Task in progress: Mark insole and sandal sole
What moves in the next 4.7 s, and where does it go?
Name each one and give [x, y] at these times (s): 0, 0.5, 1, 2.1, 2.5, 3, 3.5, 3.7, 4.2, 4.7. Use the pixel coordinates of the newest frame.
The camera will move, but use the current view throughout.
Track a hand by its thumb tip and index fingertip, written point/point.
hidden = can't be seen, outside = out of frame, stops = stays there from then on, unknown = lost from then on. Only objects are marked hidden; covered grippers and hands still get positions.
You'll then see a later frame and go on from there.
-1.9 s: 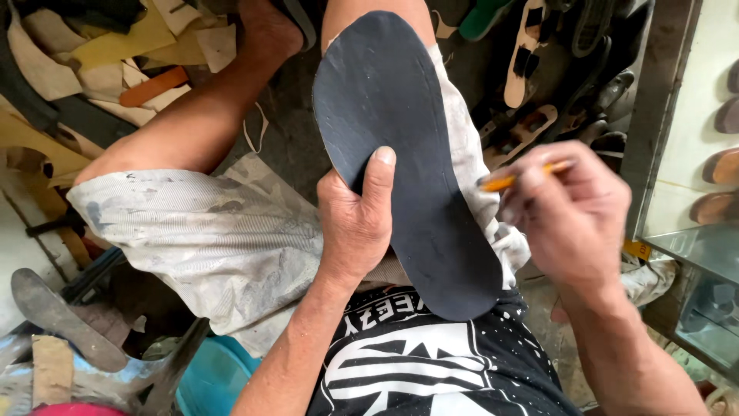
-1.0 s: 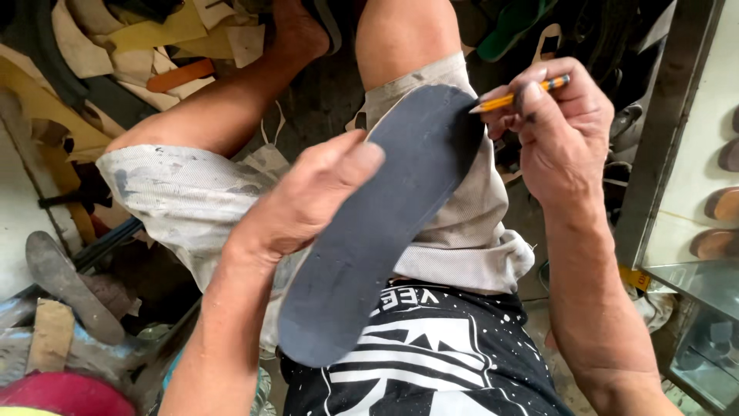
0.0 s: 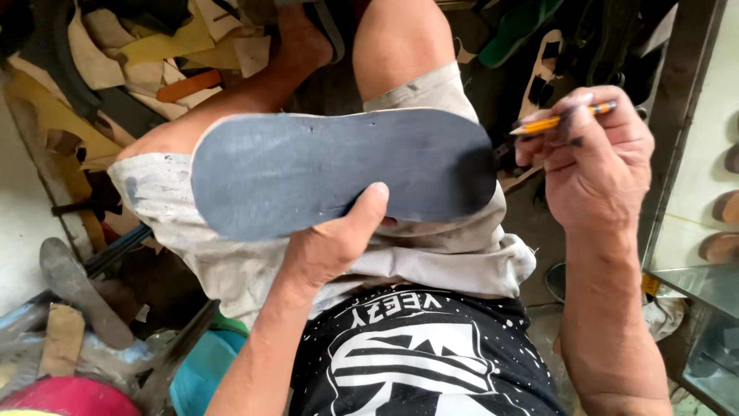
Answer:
black insole with tan backing: [344, 170] [337, 122] [360, 122] [369, 131] [372, 129] [398, 139] [405, 139] [404, 137] stops
short orange pencil: [560, 119] [518, 134] [512, 185] [508, 182] [510, 183] [514, 168] [523, 210] [524, 208] [508, 156] [500, 131]
left hand: [383, 189]/[376, 185] [362, 129]/[354, 93] [359, 132]/[393, 68] [341, 113]/[410, 74] [339, 107]/[413, 75] [357, 120]/[451, 115] [361, 115]/[460, 117] [358, 115]/[456, 111] [355, 107]/[461, 119] [356, 105]/[412, 85]
right hand: [569, 106]/[565, 110] [533, 118]/[522, 124] [532, 174]/[513, 173] [515, 174]/[514, 178] [517, 175]/[517, 178] [523, 160]/[522, 165] [530, 202]/[528, 207] [529, 200]/[526, 205] [512, 145]/[511, 153] [503, 117]/[506, 127]

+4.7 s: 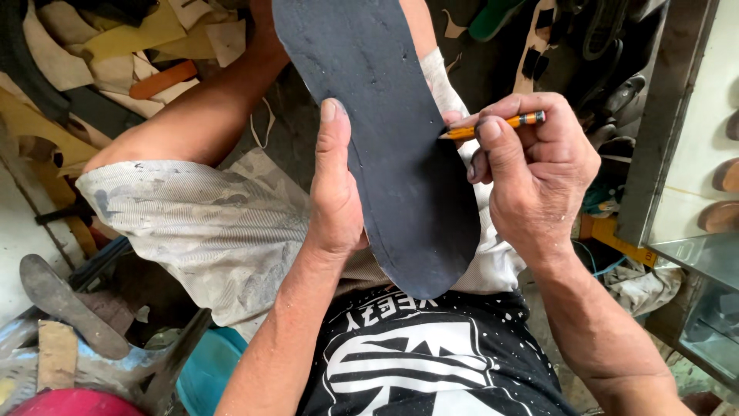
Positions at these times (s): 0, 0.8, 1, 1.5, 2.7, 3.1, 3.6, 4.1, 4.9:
black insole with tan backing: [381, 133] [384, 131] [384, 132] [396, 140] [394, 139] [401, 140] [401, 140] [406, 138] [393, 137]
short orange pencil: [491, 127] [474, 85] [472, 77] [479, 81] [480, 86] [489, 122] [501, 142] [514, 169] [515, 208]
left hand: [328, 108]/[392, 78] [312, 106]/[373, 60] [314, 106]/[376, 63] [324, 109]/[393, 77] [330, 114]/[417, 89] [335, 114]/[410, 85] [335, 111]/[433, 103] [339, 116]/[413, 88] [330, 122]/[392, 83]
right hand: [493, 112]/[497, 123] [476, 66]/[480, 77] [477, 59]/[479, 69] [487, 63]/[488, 76] [487, 67]/[488, 80] [490, 103]/[492, 115] [503, 128]/[506, 138] [517, 157]/[518, 165] [521, 196]/[518, 204]

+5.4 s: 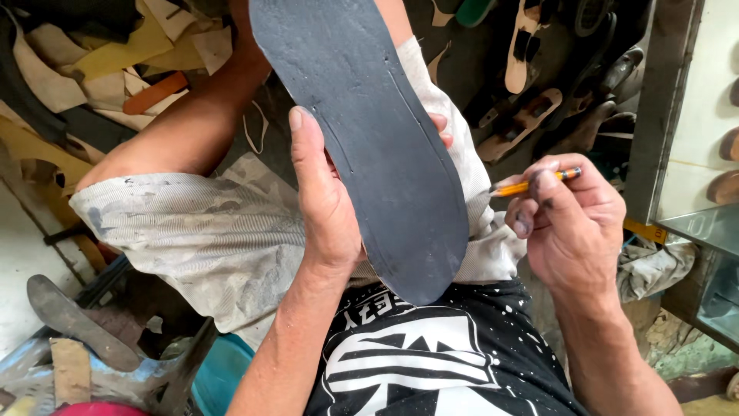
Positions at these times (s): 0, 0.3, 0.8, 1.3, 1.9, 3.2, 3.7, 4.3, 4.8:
black insole with tan backing: [365, 136] [367, 136] [368, 138] [362, 138] [362, 135] [370, 126] [358, 120] [339, 164] [376, 186]
short orange pencil: [532, 184] [513, 192] [508, 199] [504, 199] [499, 170] [454, 55] [511, 147] [468, 157] [457, 126]
left hand: [296, 113]/[411, 95] [297, 112]/[412, 96] [297, 112]/[411, 95] [295, 114]/[419, 103] [295, 113]/[410, 94] [300, 114]/[362, 69] [297, 135]/[345, 89] [254, 113]/[275, 79] [330, 112]/[373, 120]
right hand: [544, 171]/[538, 176] [521, 182]/[519, 185] [516, 190]/[514, 194] [510, 191]/[507, 194] [503, 159]/[504, 163] [462, 36]/[463, 47] [524, 135]/[517, 134] [470, 150]/[464, 153] [462, 114]/[460, 120]

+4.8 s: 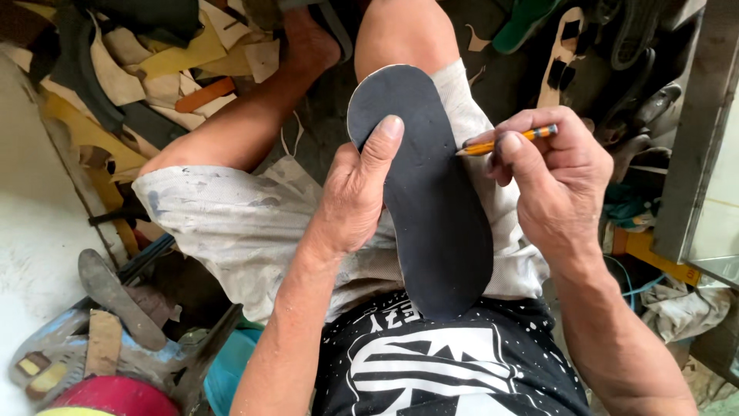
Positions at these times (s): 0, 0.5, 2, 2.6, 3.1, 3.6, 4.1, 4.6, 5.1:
black insole with tan backing: [425, 191] [424, 191] [371, 124] [364, 151] [383, 164] [398, 191] [421, 186] [430, 194] [427, 198]
short orange pencil: [505, 142] [495, 140] [592, 150] [558, 119] [562, 89] [572, 70] [611, 77] [570, 123] [549, 115]
left hand: [393, 120]/[426, 131] [392, 121]/[424, 123] [252, 135]/[290, 84] [220, 208]/[272, 164] [249, 261]/[262, 175] [279, 241]/[346, 191] [319, 234]/[386, 192] [347, 248]/[398, 201] [370, 237]/[425, 204]
right hand: [511, 131]/[508, 137] [502, 128]/[498, 132] [610, 137]/[595, 141] [575, 108]/[569, 112] [587, 76]/[573, 81] [609, 59]/[582, 60] [642, 70]/[618, 69] [587, 116]/[574, 120] [566, 103]/[552, 111]

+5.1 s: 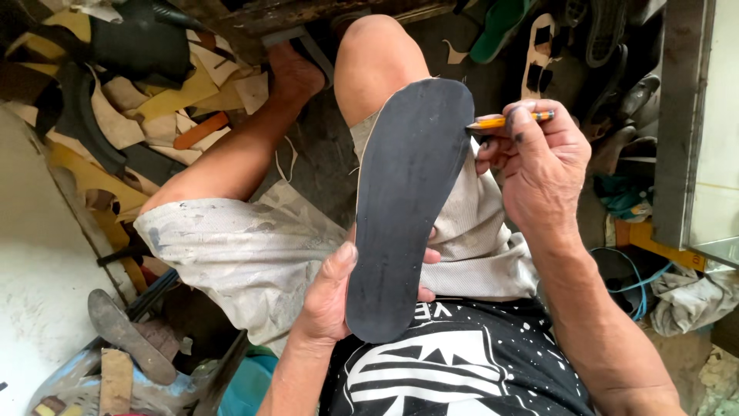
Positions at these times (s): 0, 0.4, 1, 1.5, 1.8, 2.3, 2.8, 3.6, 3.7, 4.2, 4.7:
black insole with tan backing: [402, 208] [400, 210] [401, 208] [403, 207] [404, 208] [356, 194] [185, 247] [187, 249] [186, 249] [187, 249] [192, 250]
short orange pencil: [508, 120] [494, 114] [491, 121] [492, 117] [490, 115] [499, 98] [233, 80] hidden hidden hidden hidden
left hand: [349, 250]/[403, 214] [363, 234]/[433, 234] [350, 222]/[435, 228] [352, 221]/[436, 227] [351, 223]/[438, 229] [306, 229]/[396, 211] [150, 302]/[235, 237] [155, 287]/[215, 241] [154, 288]/[214, 241] [159, 290]/[217, 240] [162, 285]/[219, 238]
right hand: [522, 108]/[511, 116] [503, 100]/[498, 111] [499, 107]/[495, 116] [498, 103]/[496, 114] [499, 104]/[495, 113] [513, 85]/[503, 93] [212, 72]/[223, 81] [218, 157]/[231, 149] [210, 161]/[227, 150] [212, 158]/[225, 151] [211, 151]/[223, 148]

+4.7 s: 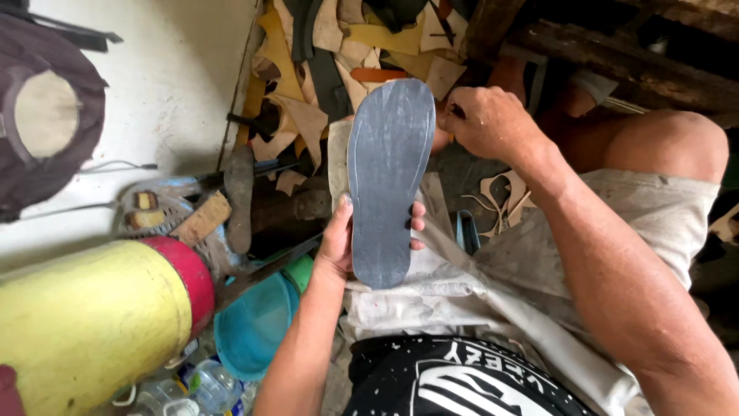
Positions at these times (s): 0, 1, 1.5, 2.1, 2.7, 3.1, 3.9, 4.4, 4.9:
black insole with tan backing: [387, 183] [385, 183] [387, 181] [390, 181] [395, 176] [399, 176] [504, 167] [474, 181] [452, 167]
black insole with tan backing: hidden hidden outside outside outside outside [647, 129] [496, 188] [493, 201]
left hand: [348, 192]/[409, 189] [348, 190]/[414, 190] [348, 188]/[413, 187] [355, 191]/[414, 187] [362, 185]/[416, 185] [365, 184]/[419, 182] [456, 170]/[517, 173] [475, 178]/[504, 162] [492, 185]/[525, 182]
right hand: [446, 114]/[452, 118] outside outside outside outside outside unknown

